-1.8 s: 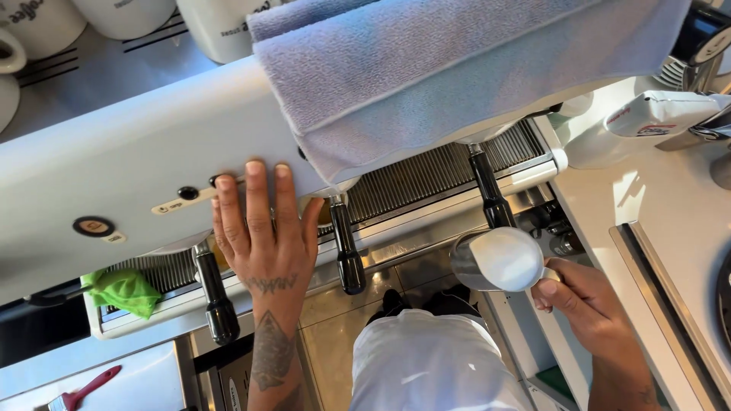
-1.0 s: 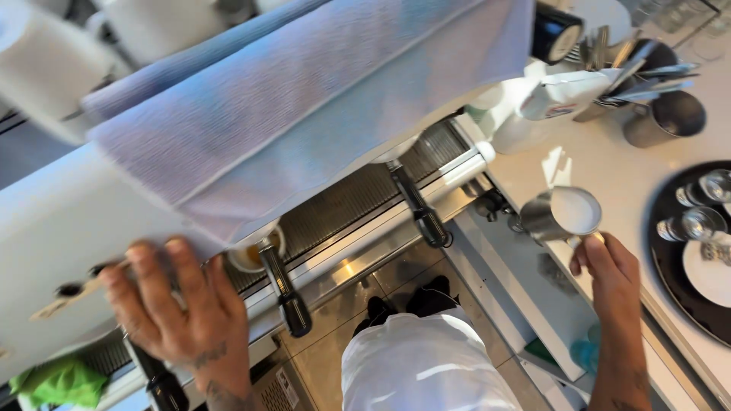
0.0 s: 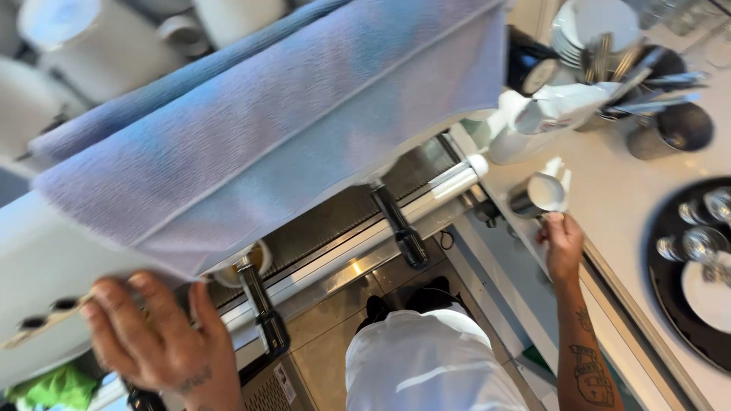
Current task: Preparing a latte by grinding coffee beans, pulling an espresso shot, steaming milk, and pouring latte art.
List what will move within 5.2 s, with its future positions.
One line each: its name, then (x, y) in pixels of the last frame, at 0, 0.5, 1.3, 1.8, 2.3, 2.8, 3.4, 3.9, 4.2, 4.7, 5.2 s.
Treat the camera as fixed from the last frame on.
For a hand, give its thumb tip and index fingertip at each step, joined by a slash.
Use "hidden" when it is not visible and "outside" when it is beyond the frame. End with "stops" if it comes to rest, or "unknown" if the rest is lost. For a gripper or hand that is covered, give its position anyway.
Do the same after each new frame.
steel milk pitcher: (538, 195) (487, 238) (430, 275) (415, 280) (389, 284) (388, 293) (381, 332) (335, 372) (303, 388) (271, 394) (250, 409)
left hand: (199, 282)/(137, 279) (190, 317)/(181, 315) (237, 283)/(186, 272) (201, 314)/(187, 303) (15, 384)/outside outside (7, 397)/outside outside outside outside outside/(41, 403)
right hand: (554, 214)/(547, 228) (509, 255)/(507, 277) (454, 290)/(459, 313) (440, 295)/(442, 315) (417, 295)/(426, 310) (416, 303)/(428, 321) (415, 342)/(426, 359) (366, 389)/(381, 406) outside outside outside

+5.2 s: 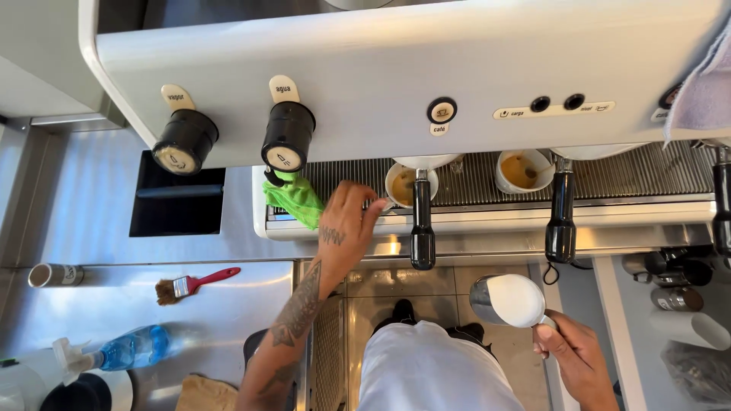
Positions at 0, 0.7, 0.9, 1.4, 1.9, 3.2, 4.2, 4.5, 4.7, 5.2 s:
steel milk pitcher: (508, 300) (510, 301) (511, 299) (516, 299) (518, 299) (537, 311) (515, 308) (523, 298) (530, 275) (580, 290)
white coffee cup: (409, 185) (408, 182) (408, 182) (410, 184) (411, 182) (411, 182) (396, 188) (340, 213) (330, 248) (454, 284)
left hand: (385, 202)/(372, 196) (382, 198)/(386, 210) (372, 195)/(383, 202) (410, 210)/(392, 161) (392, 203)/(373, 184) (405, 208)/(398, 208) (376, 207)/(380, 226) (322, 239)/(328, 260) (306, 283)/(319, 304) (421, 330)/(418, 353)
right hand: (544, 327)/(540, 348) (544, 330)/(542, 351) (545, 329)/(542, 350) (552, 327)/(547, 350) (553, 328)/(549, 351) (578, 338)/(570, 357) (555, 337)/(549, 356) (565, 328)/(559, 346) (580, 308)/(565, 310) (656, 316)/(651, 335)

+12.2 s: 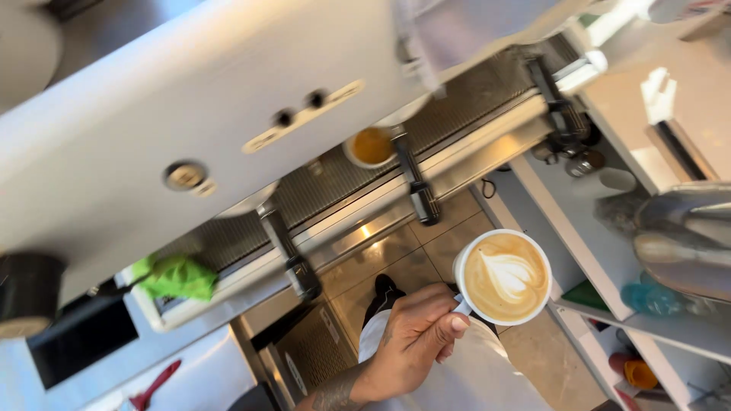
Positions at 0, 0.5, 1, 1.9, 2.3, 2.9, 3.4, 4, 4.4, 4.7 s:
steel milk pitcher: hidden outside outside outside outside outside outside outside outside (656, 198)
white coffee cup: (504, 276) (725, 255) outside outside outside outside outside outside outside hidden
left hand: (460, 314)/(449, 348) (725, 266)/(692, 292) outside outside outside outside outside outside (553, 235)/(554, 264) (413, 254)/(409, 251)

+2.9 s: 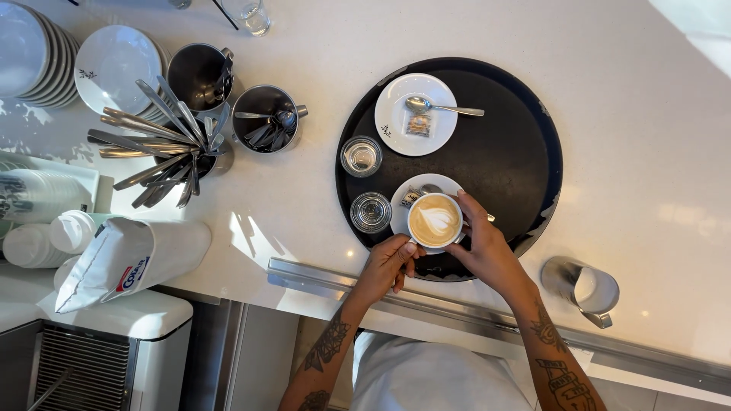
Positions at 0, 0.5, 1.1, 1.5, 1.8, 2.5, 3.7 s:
steel milk pitcher: (581, 285) (581, 285) (578, 296) (361, 337) outside outside outside
left hand: (415, 241)/(419, 257) (417, 243)/(411, 242) (343, 360)/(350, 353) outside outside outside outside
right hand: (446, 249)/(464, 192) (549, 281)/(591, 260) (592, 324)/(585, 342) (387, 372)/(397, 365) outside outside outside

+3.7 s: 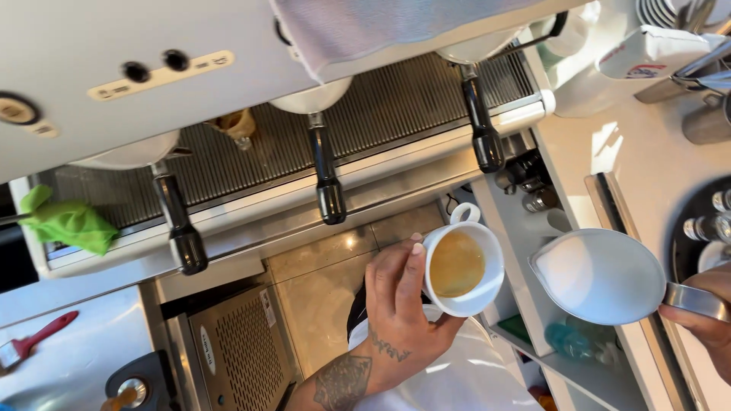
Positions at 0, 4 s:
steel milk pitcher: (600, 276) (651, 365)
white coffee cup: (463, 268) (521, 281)
left hand: (469, 293)/(417, 251) (524, 302)/(476, 243)
right hand: (667, 301)/(677, 294) outside

